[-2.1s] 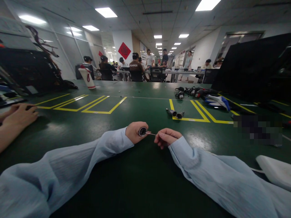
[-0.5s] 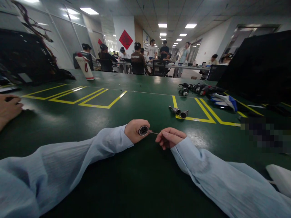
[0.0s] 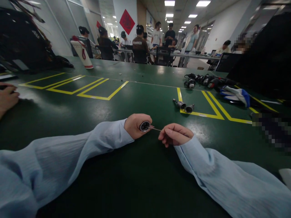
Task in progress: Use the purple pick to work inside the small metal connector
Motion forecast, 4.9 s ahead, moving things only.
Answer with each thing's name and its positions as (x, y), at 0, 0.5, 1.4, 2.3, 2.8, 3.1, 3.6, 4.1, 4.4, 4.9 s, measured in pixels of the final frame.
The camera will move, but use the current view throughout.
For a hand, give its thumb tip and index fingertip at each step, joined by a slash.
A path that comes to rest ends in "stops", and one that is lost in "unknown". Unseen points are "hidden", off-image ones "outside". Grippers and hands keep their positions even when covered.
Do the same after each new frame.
small round metal connector: (145, 126) (144, 127) (143, 125) (144, 128) (143, 129) (141, 133) (141, 132) stops
purple-handled metal pick: (165, 131) (166, 133) (167, 132) (168, 133) (165, 133) (164, 138) stops
left hand: (154, 127)/(147, 129) (154, 128)/(148, 130) (153, 125)/(147, 128) (152, 127)/(146, 130) (152, 128)/(146, 131) (150, 132)/(144, 134) (151, 132)/(145, 134) stops
right hand: (164, 130)/(163, 133) (164, 132)/(161, 135) (160, 132)/(157, 135) (163, 133)/(158, 138) (161, 134)/(155, 139) (159, 139)/(154, 143) (161, 137)/(156, 141) (162, 134)/(158, 140) stops

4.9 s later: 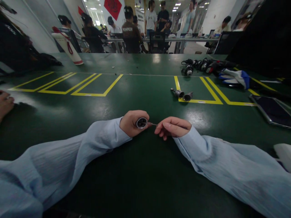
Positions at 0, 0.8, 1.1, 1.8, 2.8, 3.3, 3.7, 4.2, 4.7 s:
purple-handled metal pick: (164, 127) (164, 128) (163, 129) (165, 129) (164, 129) (164, 129) (163, 129) (165, 130) (169, 136)
right hand: (162, 124)/(159, 129) (162, 127)/(159, 129) (161, 129)/(157, 131) (164, 127)/(160, 132) (164, 127)/(160, 132) (164, 127)/(161, 132) (162, 129)/(158, 132) (160, 130)/(158, 133) (162, 135)/(158, 139)

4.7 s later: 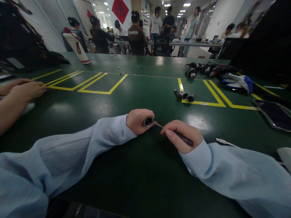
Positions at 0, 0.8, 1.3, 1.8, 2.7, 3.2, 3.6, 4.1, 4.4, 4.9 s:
purple-handled metal pick: (173, 133) (173, 131) (169, 126) (171, 128) (170, 126) (171, 128) (174, 130) (176, 125) (174, 128) (173, 131)
left hand: (156, 123)/(151, 124) (156, 127)/(151, 126) (157, 128)/(151, 127) (156, 124)/(151, 124) (156, 123)/(149, 123) (156, 122)/(150, 123) (157, 125)/(151, 125) (160, 132)/(153, 123) (161, 131)/(152, 121) (155, 126)/(153, 119)
right hand: (167, 131)/(163, 135) (166, 129)/(163, 134) (168, 124)/(165, 129) (167, 125)/(164, 131) (167, 125)/(163, 130) (165, 126)/(162, 131) (167, 127)/(164, 134) (170, 121)/(168, 128) (169, 126)/(166, 133) (167, 129)/(163, 137)

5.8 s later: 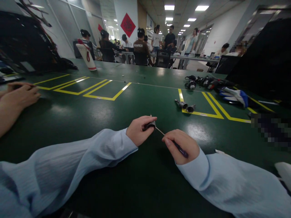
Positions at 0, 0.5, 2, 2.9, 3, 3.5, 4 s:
purple-handled metal pick: (171, 141) (169, 144) (167, 146) (167, 141) (168, 138) (171, 134) (171, 134)
right hand: (167, 141)/(163, 144) (165, 144)/(161, 147) (163, 145)/(158, 147) (163, 142)/(159, 139) (164, 140)/(160, 137) (164, 134)/(160, 133) (165, 134)/(160, 134)

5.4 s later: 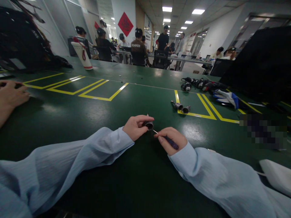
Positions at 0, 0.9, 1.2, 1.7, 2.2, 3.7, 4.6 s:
small round metal connector: (149, 125) (150, 125) (149, 126) (149, 126) (149, 125) (150, 126) (145, 130)
left hand: (148, 129)/(155, 121) (151, 129)/(155, 120) (150, 129)/(155, 120) (150, 129)/(155, 121) (148, 130)/(155, 121) (148, 133)/(156, 121) (153, 134)/(148, 132)

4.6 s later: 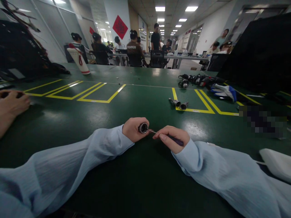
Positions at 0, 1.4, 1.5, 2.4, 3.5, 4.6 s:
small round metal connector: (143, 128) (145, 134) (145, 134) (144, 135) (144, 133) (145, 135)
left hand: (151, 131)/(147, 130) (151, 134)/(148, 135) (151, 135)/(147, 135) (152, 135)/(148, 137) (152, 134)/(148, 135) (152, 139)/(149, 137)
right hand: (160, 136)/(155, 139) (162, 133)/(159, 138) (162, 133)/(159, 138) (164, 130)/(162, 135) (165, 130)/(164, 134) (162, 137)/(158, 146)

